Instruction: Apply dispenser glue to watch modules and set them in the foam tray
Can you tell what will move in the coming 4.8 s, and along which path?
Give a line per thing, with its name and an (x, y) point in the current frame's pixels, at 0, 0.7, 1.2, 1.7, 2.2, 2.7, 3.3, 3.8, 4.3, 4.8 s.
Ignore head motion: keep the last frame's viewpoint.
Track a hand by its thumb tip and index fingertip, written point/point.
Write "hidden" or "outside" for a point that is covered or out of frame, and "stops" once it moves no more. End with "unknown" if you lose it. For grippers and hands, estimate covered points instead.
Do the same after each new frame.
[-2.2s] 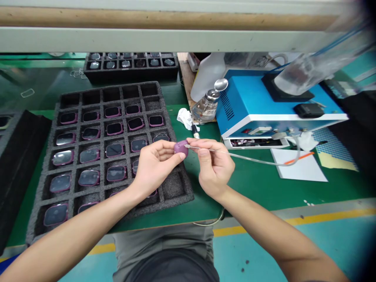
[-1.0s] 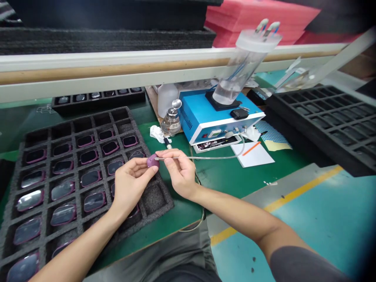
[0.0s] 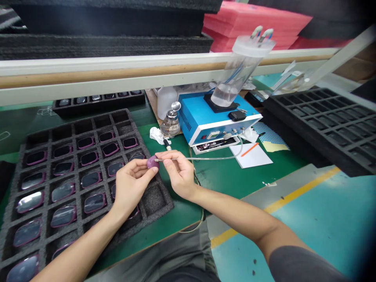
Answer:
glue dispenser nozzle with tube: (161, 160) (161, 160) (162, 159) (172, 159) (173, 161) (164, 161) (160, 163) stops
purple watch module: (153, 163) (152, 163) (153, 162) (157, 193) (152, 199) stops
purple watch module: hidden hidden hidden hidden (151, 177) (152, 164) (148, 164) stops
left hand: (162, 167)/(154, 164) (162, 167)/(154, 164) (163, 168)/(154, 164) (155, 190)/(159, 183) (148, 179)/(145, 174) (157, 168)/(152, 157) (153, 165)/(148, 159) stops
right hand: (167, 160)/(162, 160) (166, 161)/(162, 161) (166, 161)/(162, 161) (179, 157)/(174, 156) (179, 158)/(176, 155) (172, 162)/(167, 159) (169, 164)/(166, 161) stops

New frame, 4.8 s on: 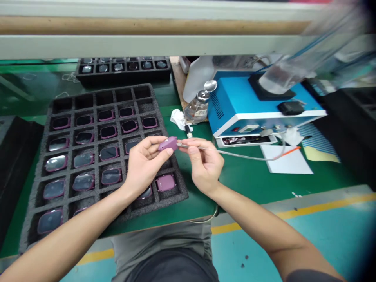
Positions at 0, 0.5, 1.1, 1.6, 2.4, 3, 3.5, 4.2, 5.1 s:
glue dispenser nozzle with tube: (183, 145) (184, 142) (184, 142) (185, 142) (184, 142) (184, 142) (185, 142) (185, 143) (191, 149)
purple watch module: (169, 144) (169, 142) (169, 142) (169, 141) (170, 141) (170, 141) (170, 141) (168, 143) (162, 161)
left hand: (177, 150)/(169, 141) (177, 147)/(167, 137) (177, 147)/(167, 137) (177, 148)/(167, 137) (178, 148)/(167, 138) (178, 148)/(167, 137) (178, 148)/(168, 137) (175, 147)/(168, 141) (156, 147)/(157, 139)
right hand: (191, 148)/(187, 147) (191, 145)/(186, 143) (190, 146)/(185, 143) (190, 145)/(185, 143) (190, 145)/(184, 143) (190, 145)/(185, 143) (190, 145)/(184, 143) (192, 146)/(186, 145) (202, 145)/(201, 142)

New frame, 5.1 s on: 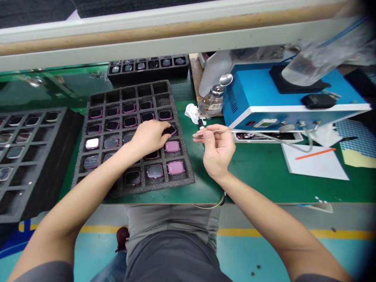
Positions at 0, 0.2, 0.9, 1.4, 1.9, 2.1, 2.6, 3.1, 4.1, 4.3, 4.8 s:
glue dispenser nozzle with tube: (199, 136) (200, 136) (192, 133) stops
purple watch module: (169, 130) (170, 131) (176, 133) (178, 132) (178, 132) (178, 133) (178, 133) (178, 130) stops
left hand: (169, 135)/(170, 129) (169, 132)/(169, 125) (182, 136)/(178, 129) (182, 134)/(175, 130) (182, 134)/(175, 130) (181, 135)/(176, 130) (182, 135)/(176, 130) stops
right hand: (209, 132)/(209, 130) (210, 131)/(206, 131) (201, 136)/(197, 133) (199, 137)/(195, 133) (198, 136)/(195, 133) (198, 136)/(194, 133) (198, 136)/(194, 134) (197, 136)/(192, 132) stops

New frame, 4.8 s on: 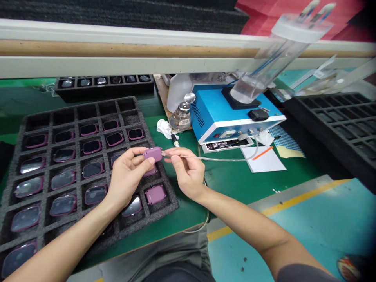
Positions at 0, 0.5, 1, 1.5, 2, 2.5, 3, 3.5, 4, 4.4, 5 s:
purple watch module: (152, 154) (153, 155) (138, 147) (143, 155) (141, 151) stops
purple watch module: (136, 134) (136, 134) (136, 134) (136, 134) (136, 135) (137, 137) (138, 136) (145, 161) (151, 160) stops
hinged metal bottle lid: (190, 98) (190, 98) (190, 98) (190, 98) (188, 97) (185, 108) stops
left hand: (159, 158)/(151, 152) (159, 159)/(151, 152) (143, 152)/(136, 144) (140, 152)/(140, 148) (183, 112)/(192, 100) (137, 142)/(140, 138) (138, 139)/(143, 127) (154, 164)/(146, 150) (158, 164)/(153, 151) stops

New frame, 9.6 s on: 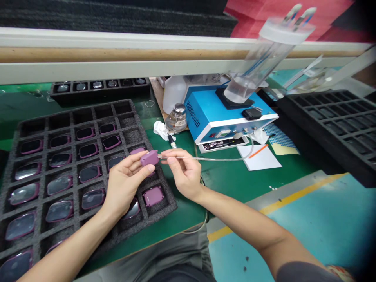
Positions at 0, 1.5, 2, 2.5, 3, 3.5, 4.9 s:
glue dispenser nozzle with tube: (164, 157) (169, 166) (170, 165) (165, 158) stops
purple watch module: (150, 158) (136, 140) stops
purple watch module: (132, 209) (134, 222) (142, 178) (157, 160) (158, 162) (157, 162) (159, 158)
left hand: (158, 166)/(149, 151) (131, 221)/(135, 212) (143, 181)/(146, 162) (161, 162)/(160, 151) (161, 164)/(162, 151) (161, 164)/(162, 151) (162, 160)/(159, 149)
right hand: (170, 159)/(165, 158) (175, 162)/(174, 158) (179, 161)/(177, 157) (173, 159)/(169, 156) (173, 160)/(169, 156) (173, 160)/(169, 157) (172, 157)/(168, 155)

